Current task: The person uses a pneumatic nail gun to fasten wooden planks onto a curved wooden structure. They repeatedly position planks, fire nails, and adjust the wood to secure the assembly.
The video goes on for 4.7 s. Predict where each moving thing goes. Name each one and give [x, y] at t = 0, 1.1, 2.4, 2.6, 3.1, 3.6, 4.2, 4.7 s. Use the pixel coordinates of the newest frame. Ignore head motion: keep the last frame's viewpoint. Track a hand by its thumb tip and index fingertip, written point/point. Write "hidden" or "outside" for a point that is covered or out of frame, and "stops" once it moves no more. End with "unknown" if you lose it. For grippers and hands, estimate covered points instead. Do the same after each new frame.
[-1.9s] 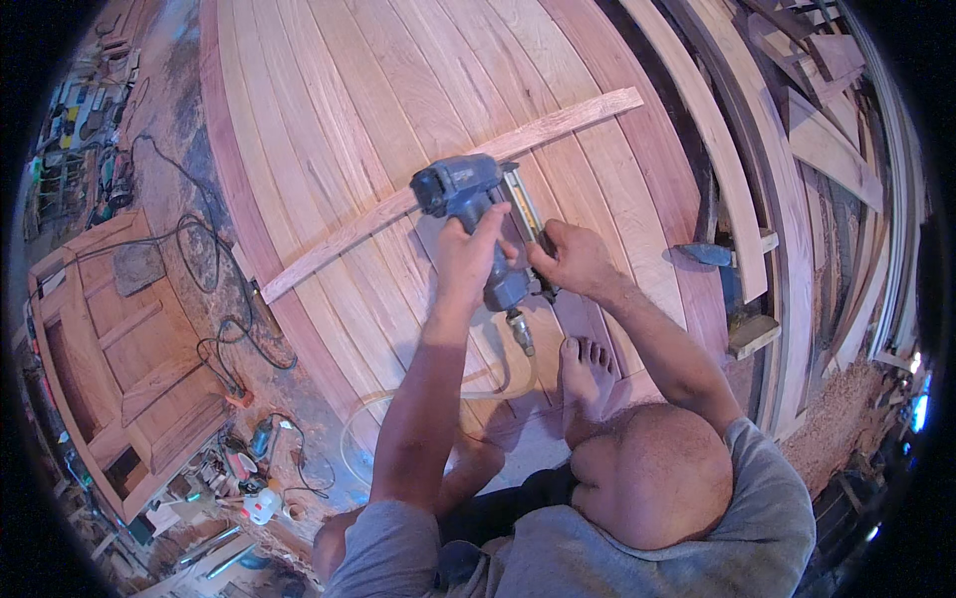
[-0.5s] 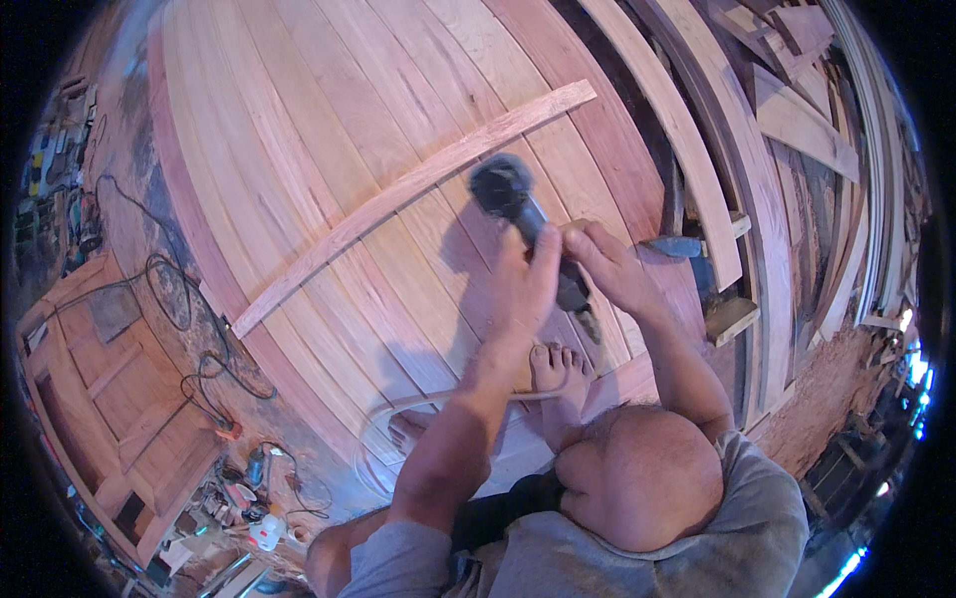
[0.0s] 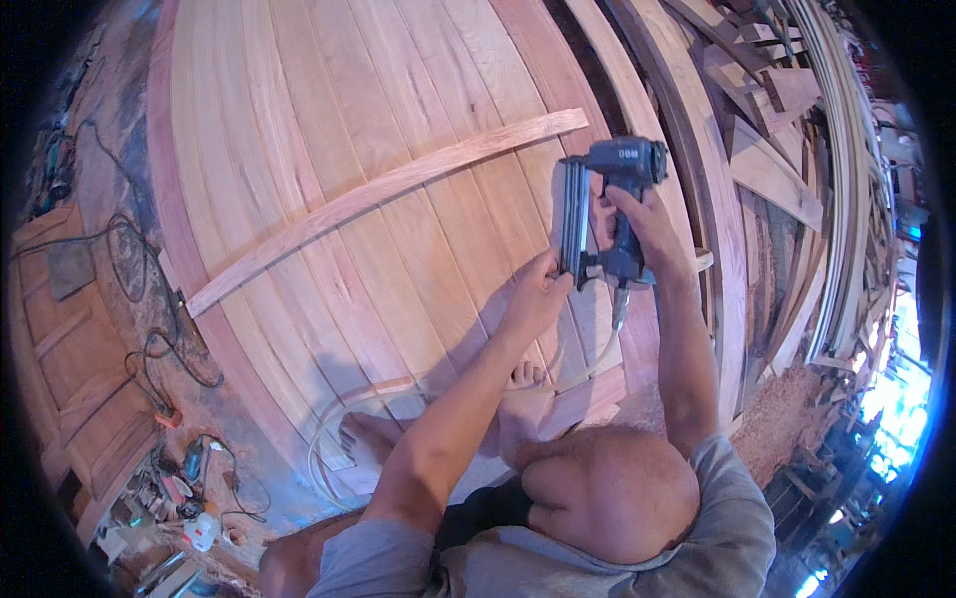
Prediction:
blue pneumatic nail gun: [615, 202] [585, 189] [494, 205] [494, 204] [447, 225] [408, 243] [380, 263] [365, 268]
left hand: [570, 279]/[558, 256] [549, 262]/[545, 245] [475, 292]/[453, 264] [479, 291]/[459, 267] [439, 306]/[419, 282] [404, 320]/[387, 301] [382, 338]/[369, 319] [363, 343]/[354, 325]
right hand: [611, 188]/[612, 190] [577, 180]/[574, 185] [479, 211]/[485, 204] [481, 209]/[490, 202] [429, 232]/[439, 223] [388, 252]/[394, 248] [357, 272]/[364, 272] [335, 282]/[340, 277]

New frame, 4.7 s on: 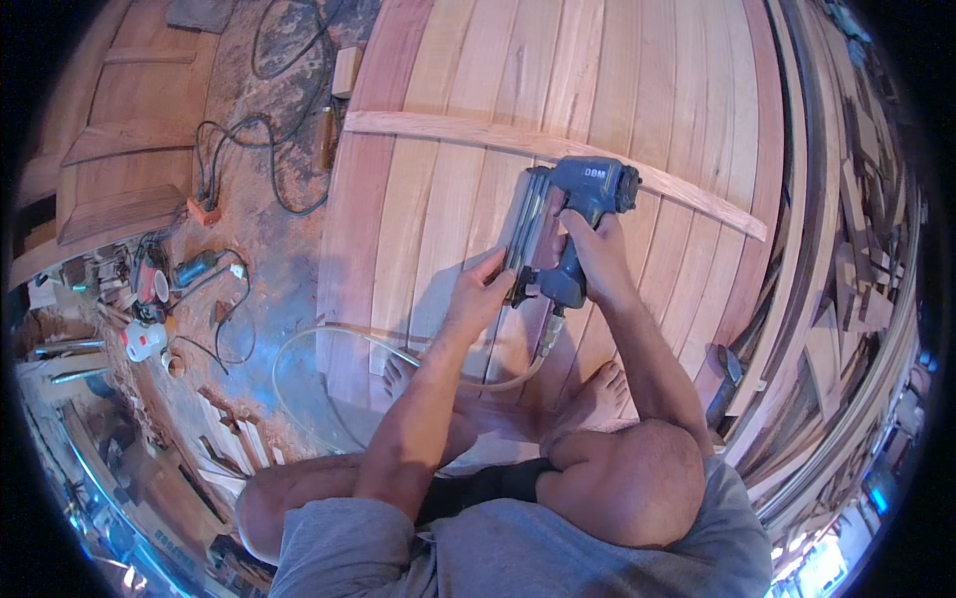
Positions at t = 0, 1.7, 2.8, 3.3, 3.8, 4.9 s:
blue pneumatic nail gun: [575, 218] [490, 190] [280, 264] [315, 386] [334, 363] [278, 342]
long narrow wooden strip: [560, 149] [560, 149] [537, 123] [552, 115] [565, 126] [549, 246]
left hand: [511, 275]/[501, 253] [446, 256]/[446, 238] [307, 297]/[301, 294] [337, 416]/[329, 410] [332, 380]/[323, 360] [345, 293]/[336, 267]
right hand: [561, 211]/[561, 210] [464, 185]/[477, 181] [599, 169]/[599, 140] [589, 141]/[584, 120] [602, 152]/[597, 136] [571, 277]/[575, 270]

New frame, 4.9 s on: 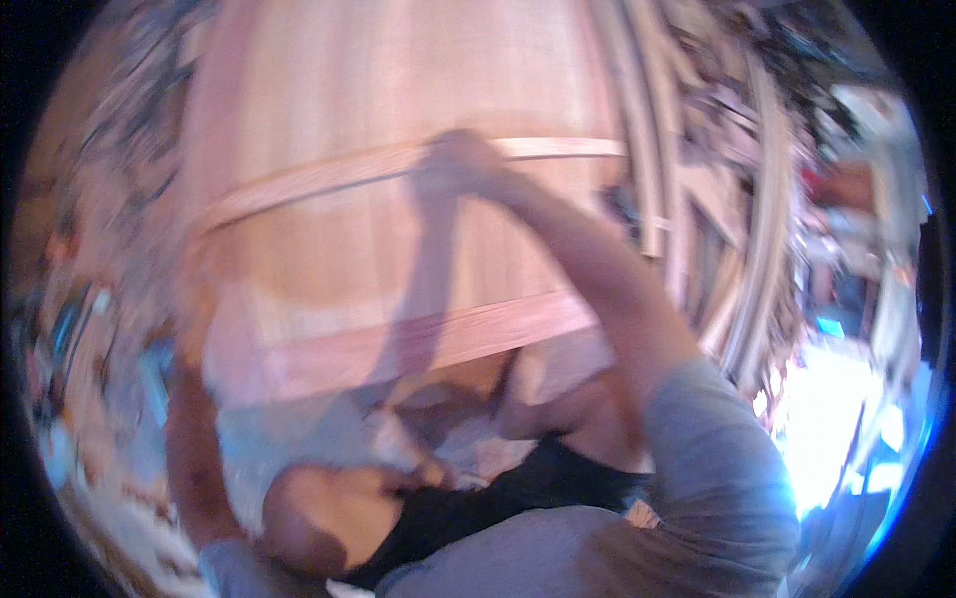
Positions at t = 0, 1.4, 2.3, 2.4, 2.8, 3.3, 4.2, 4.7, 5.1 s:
long narrow wooden strip: [406, 157] [451, 173] [418, 169] [406, 169] [402, 169] [442, 173] [416, 169] [405, 167] [398, 168]
left hand: [212, 265]/[198, 243] [180, 252]/[165, 230] [192, 230]/[171, 209] [198, 228]/[174, 208] [201, 224]/[178, 206] [181, 228]/[166, 211] [197, 233]/[176, 212] [204, 236]/[179, 212] [201, 403]/[182, 396]
right hand: [437, 177]/[439, 171] [603, 188]/[607, 175] [607, 190]/[602, 177] [612, 186]/[610, 172] [616, 184]/[614, 171] [606, 189]/[603, 184] [613, 186]/[608, 176] [617, 183]/[612, 173] [545, 159]/[556, 165]

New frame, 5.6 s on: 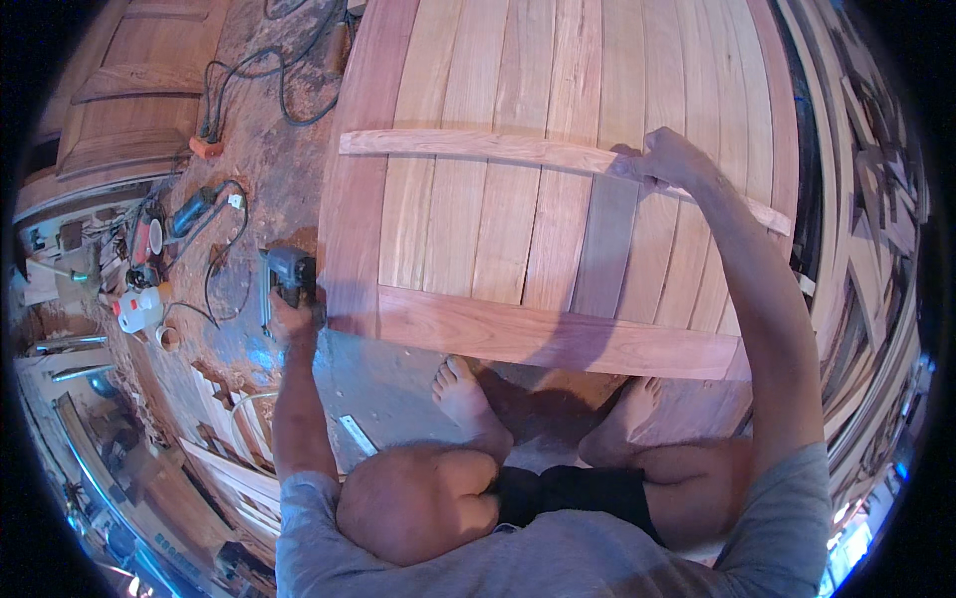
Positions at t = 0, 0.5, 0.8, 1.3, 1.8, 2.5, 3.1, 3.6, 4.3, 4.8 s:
blue pneumatic nail gun: [288, 280] [260, 287] [302, 241] [330, 202] [359, 199] [371, 195] [325, 233] [287, 281] [291, 298] [291, 298]
wood-handled chisel: [338, 45] [338, 45] [338, 45] [338, 45] [338, 45] [338, 45] [338, 45] [338, 45] [308, 68] [365, 262]
left hand: [299, 292]/[273, 285] [260, 287]/[263, 283] [302, 227]/[316, 230] [332, 195]/[338, 206] [362, 197]/[369, 203] [374, 190]/[385, 198] [338, 249]/[334, 249] [281, 258]/[263, 249] [306, 97]/[314, 98] [335, 330]/[340, 275]
right hand: [619, 170]/[654, 170] [623, 168]/[656, 171] [620, 161]/[653, 167] [624, 169]/[658, 167] [623, 167]/[657, 166] [623, 168]/[655, 169] [627, 168]/[661, 170] [519, 48]/[541, 48] [459, 47]/[477, 51] [468, 107]/[480, 77]

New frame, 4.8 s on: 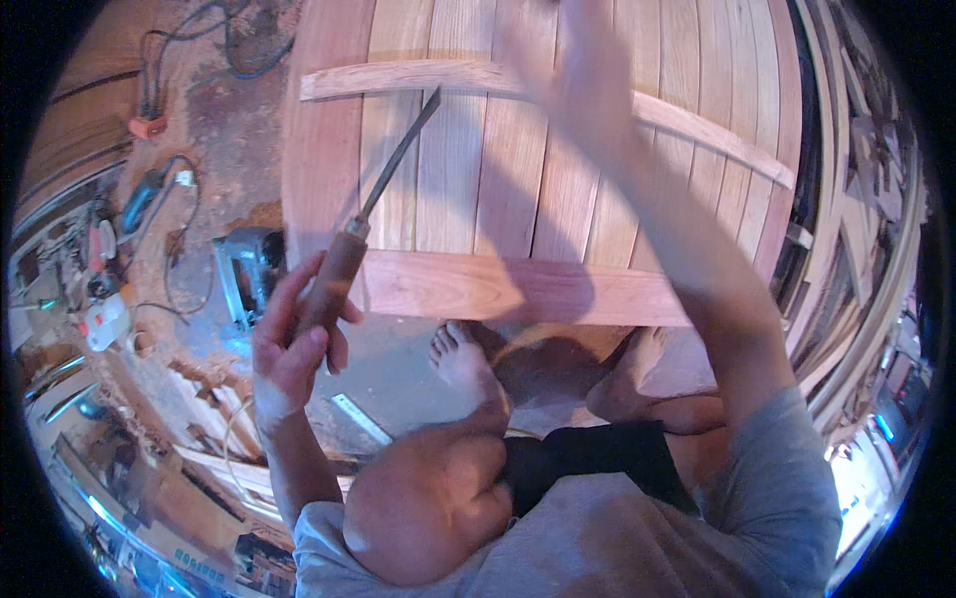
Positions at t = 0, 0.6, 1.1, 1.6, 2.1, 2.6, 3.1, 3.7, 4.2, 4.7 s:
blue pneumatic nail gun: [249, 269] [249, 269] [249, 269] [249, 269] [249, 269] [249, 269] [248, 269] [242, 267] [237, 266] [287, 408]
wood-handled chisel: [356, 232] [460, 350] [396, 319] [354, 282] [335, 272] [348, 284] [332, 270] [383, 259] stops
left hand: [325, 322]/[319, 248] [468, 420]/[419, 379] [355, 435]/[302, 336] [116, 288]/[159, 212] [204, 194]/[279, 188] [183, 282]/[246, 222] [291, 306]/[260, 282] [224, 262]/[252, 214] [288, 288]/[260, 272] [314, 403]/[281, 382]
right hand: [481, 28]/outside [394, 363]/[392, 335] [382, 328]/[385, 299] [344, 292]/[349, 272] [335, 279]/[340, 260] [348, 294]/[355, 273] [330, 291]/[331, 259] [285, 300]/[279, 271] [287, 298]/[278, 270] [280, 300]/[266, 277]

